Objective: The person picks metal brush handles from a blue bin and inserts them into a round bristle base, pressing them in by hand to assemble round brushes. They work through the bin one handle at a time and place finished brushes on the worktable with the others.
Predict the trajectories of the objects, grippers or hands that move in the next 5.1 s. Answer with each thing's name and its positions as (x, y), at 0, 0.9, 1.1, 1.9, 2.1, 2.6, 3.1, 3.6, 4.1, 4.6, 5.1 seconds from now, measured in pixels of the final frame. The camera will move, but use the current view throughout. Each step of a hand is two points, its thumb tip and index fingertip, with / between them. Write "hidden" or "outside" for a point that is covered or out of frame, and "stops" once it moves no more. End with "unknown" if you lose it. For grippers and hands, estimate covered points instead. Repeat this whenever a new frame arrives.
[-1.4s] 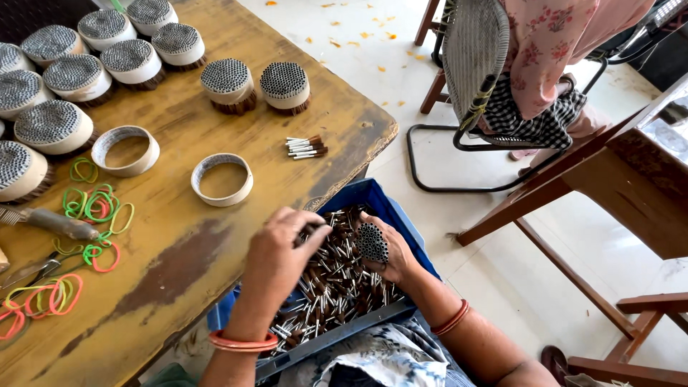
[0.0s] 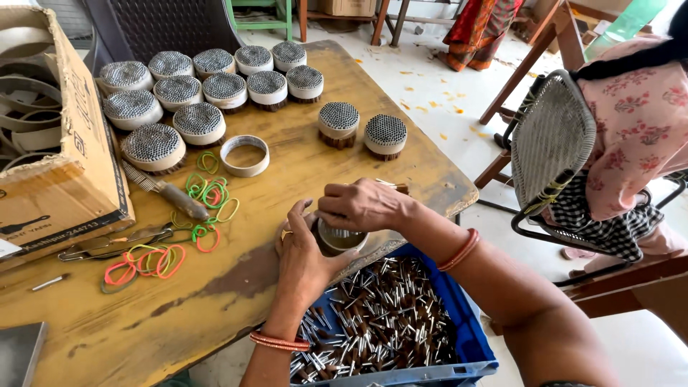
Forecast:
loose handful of small metal brushes: hidden hidden hidden (363, 292) (379, 279) (363, 278) (380, 288) (385, 304) (383, 286) (382, 294) (380, 295)
left hand: (357, 254)/(306, 200) (360, 291)/(353, 282) (357, 324)/(331, 267) (364, 314)/(356, 302) (369, 280)/(375, 283) (378, 295)/(374, 290) (379, 279)/(384, 287) (395, 322)/(396, 311) (390, 299)/(380, 282) (386, 279)/(388, 283) (387, 308)/(386, 294)
right hand: (324, 211)/(329, 204) (365, 292)/(365, 282) (356, 305)/(361, 293) (373, 325)/(384, 305) (377, 294)/(383, 281) (385, 292)/(395, 264) (402, 288)/(398, 278) (391, 306)/(387, 298) (399, 295)/(399, 277) (403, 290)/(400, 279) (392, 306)/(383, 295)

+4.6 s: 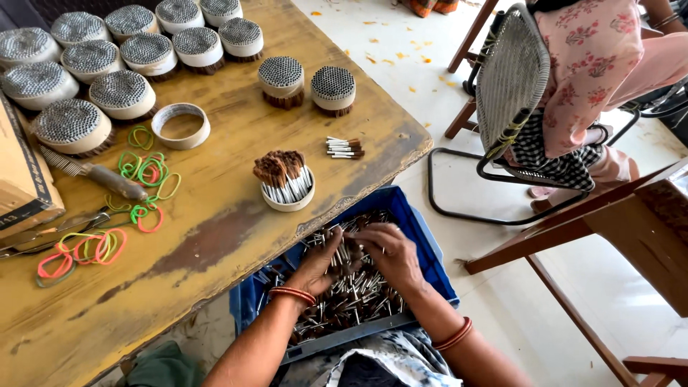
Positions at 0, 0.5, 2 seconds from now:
left hand: (346, 236)/(351, 239) (354, 263)/(353, 249) (351, 255)/(354, 242)
right hand: (362, 244)/(358, 234) (351, 261)/(341, 252) (339, 283)/(339, 232)

